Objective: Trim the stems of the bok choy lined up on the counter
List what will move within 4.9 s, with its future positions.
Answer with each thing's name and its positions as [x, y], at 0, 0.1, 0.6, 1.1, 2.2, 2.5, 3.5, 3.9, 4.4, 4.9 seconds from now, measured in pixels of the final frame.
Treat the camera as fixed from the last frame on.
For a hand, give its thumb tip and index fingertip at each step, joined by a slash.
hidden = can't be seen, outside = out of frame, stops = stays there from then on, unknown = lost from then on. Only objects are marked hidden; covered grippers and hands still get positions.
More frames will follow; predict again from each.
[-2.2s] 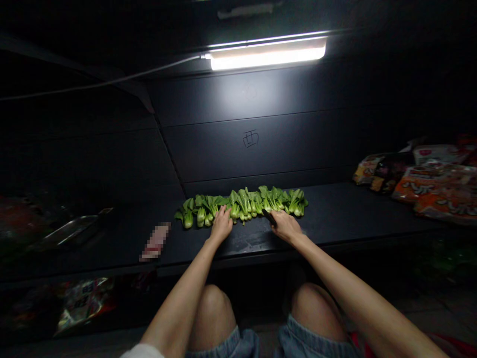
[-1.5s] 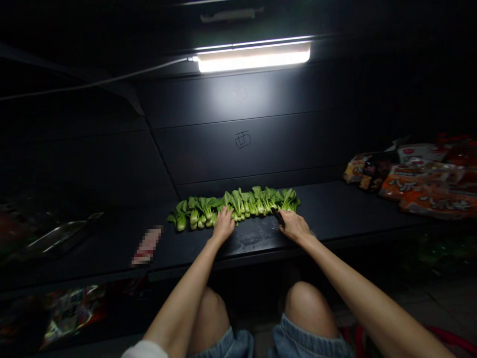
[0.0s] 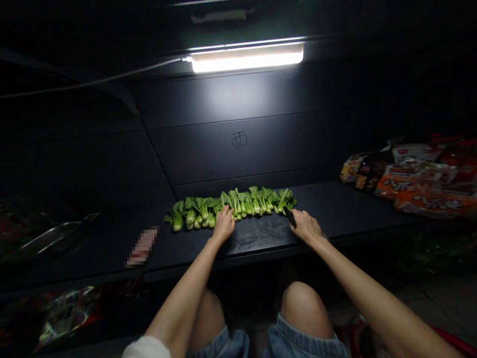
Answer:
clear spray bottle with black nozzle: [292, 219] [288, 220] [272, 221] [258, 223] [235, 228] [230, 228] [215, 230] [210, 231] [205, 231] [209, 229]
left hand: [232, 219]/[233, 209] [231, 219]/[233, 209] [222, 221]/[225, 211] [215, 222]/[217, 212] [198, 225]/[199, 216] [198, 226]/[197, 215] [187, 232]/[185, 221] stops
right hand: [292, 220]/[291, 216] [288, 222]/[287, 217] [274, 225]/[271, 219] [260, 227]/[257, 222] [237, 230]/[234, 226] [232, 231]/[229, 227] [215, 232]/[214, 229] [211, 231]/[210, 228] [206, 233]/[205, 230] [211, 231]/[209, 228]

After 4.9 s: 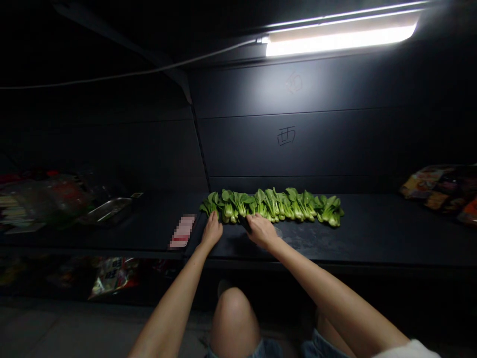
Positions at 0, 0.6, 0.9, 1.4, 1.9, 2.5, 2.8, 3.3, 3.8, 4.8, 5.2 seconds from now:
clear spray bottle with black nozzle: [247, 226] [267, 226] [277, 227] [295, 228] [314, 228] [333, 231] [339, 230] [354, 233] [353, 235] [367, 238] [367, 238]
left hand: [219, 223]/[217, 209] [228, 220]/[227, 207] [233, 219]/[233, 206] [244, 218]/[245, 204] [255, 217]/[255, 203] [263, 216]/[265, 203] [267, 217]/[268, 204] [265, 218]/[266, 205] [264, 218]/[265, 205] [275, 217]/[260, 191] [281, 215]/[263, 190]
right hand: [251, 228]/[248, 224] [269, 228]/[266, 224] [279, 229]/[276, 224] [297, 229]/[293, 223] [318, 232]/[313, 224] [334, 233]/[330, 226] [334, 227]/[332, 220] [340, 217]/[344, 207] [344, 221]/[360, 206] [290, 215]/[299, 188] [285, 215]/[295, 188]

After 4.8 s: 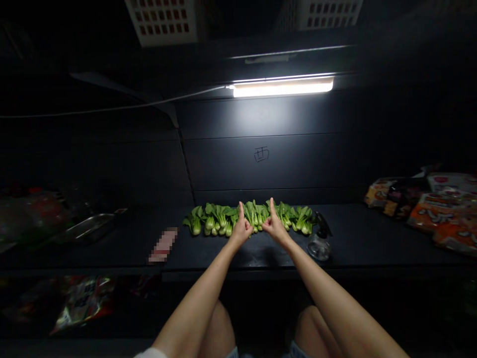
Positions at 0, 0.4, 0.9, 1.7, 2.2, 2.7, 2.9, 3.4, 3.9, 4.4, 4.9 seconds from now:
left hand: [252, 226]/[238, 202] [256, 223]/[240, 201] [254, 225]/[241, 202] [230, 195]/[237, 220] [237, 203]/[242, 224] [245, 208]/[250, 229] [246, 211]/[252, 232] [253, 224]/[258, 244] [252, 232]/[257, 249] [244, 234]/[249, 249] [251, 235]/[253, 244]
right hand: [264, 224]/[272, 198] [259, 224]/[268, 198] [262, 226]/[268, 202] [284, 192]/[277, 217] [288, 203]/[281, 224] [312, 222]/[327, 211] [320, 227]/[341, 216] [304, 225]/[302, 222] [303, 230]/[302, 225] [307, 234]/[309, 236] [310, 236]/[313, 237]

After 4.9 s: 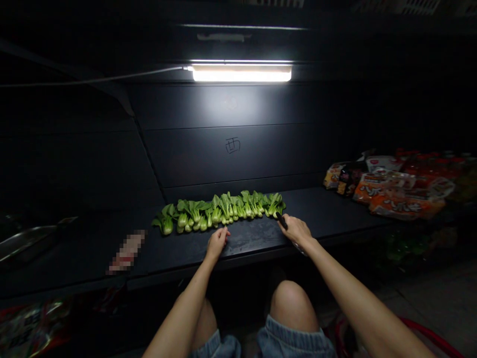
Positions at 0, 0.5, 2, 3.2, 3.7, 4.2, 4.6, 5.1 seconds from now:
clear spray bottle with black nozzle: [286, 226] [283, 224] [253, 222] [238, 226] [234, 228] [232, 227] [225, 227] [219, 230]
left hand: [226, 228]/[229, 236] [229, 233]/[231, 233] [216, 232]/[219, 231] [216, 233]/[218, 230] [216, 233]/[218, 230] [213, 233]/[216, 228] [195, 236]/[198, 228] [191, 237]/[192, 227]
right hand: [279, 221]/[283, 221] [278, 220]/[281, 220] [251, 221]/[252, 220] [235, 226]/[237, 224] [233, 229]/[234, 224] [230, 228]/[232, 224] [223, 228]/[227, 225] [219, 233]/[221, 227]

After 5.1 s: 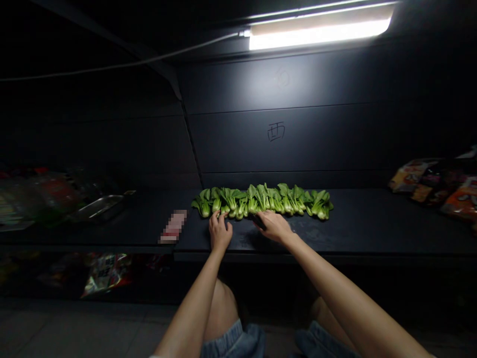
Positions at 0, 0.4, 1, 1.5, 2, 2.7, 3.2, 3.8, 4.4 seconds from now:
clear spray bottle with black nozzle: [261, 222] [259, 222] [249, 222] [246, 221] [242, 222] [241, 220] [257, 218] [275, 218] [283, 217]
left hand: [227, 223]/[227, 213] [225, 222]/[222, 210] [217, 220]/[215, 208] [215, 220]/[215, 210] [219, 221]/[215, 207] [220, 222]/[216, 207] [221, 222]/[217, 206] [238, 218]/[237, 201] [251, 222]/[254, 206]
right hand: [257, 224]/[258, 218] [255, 224]/[256, 219] [245, 223]/[246, 220] [241, 222]/[243, 219] [239, 224]/[241, 219] [236, 220]/[239, 218] [253, 218]/[255, 217] [272, 217]/[272, 215] [280, 217]/[280, 214]

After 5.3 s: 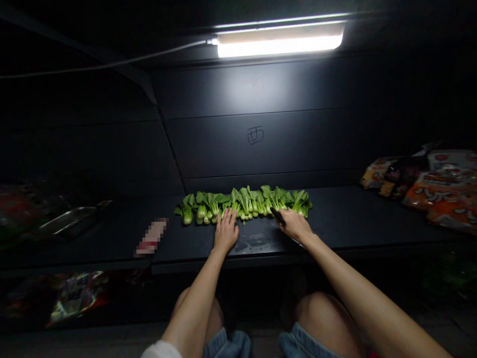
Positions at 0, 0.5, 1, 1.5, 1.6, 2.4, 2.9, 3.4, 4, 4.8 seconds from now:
clear spray bottle with black nozzle: [281, 219] [291, 219] [299, 219] [302, 221] [304, 221] [310, 220] [310, 219] [312, 218] [318, 220] [296, 222]
right hand: [278, 219]/[278, 216] [288, 219]/[288, 215] [295, 218]/[294, 214] [298, 221]/[297, 216] [299, 220]/[298, 216] [304, 217]/[306, 216] [306, 217]/[307, 217] [306, 215]/[309, 215] [314, 217]/[317, 218] [295, 223]/[294, 219]

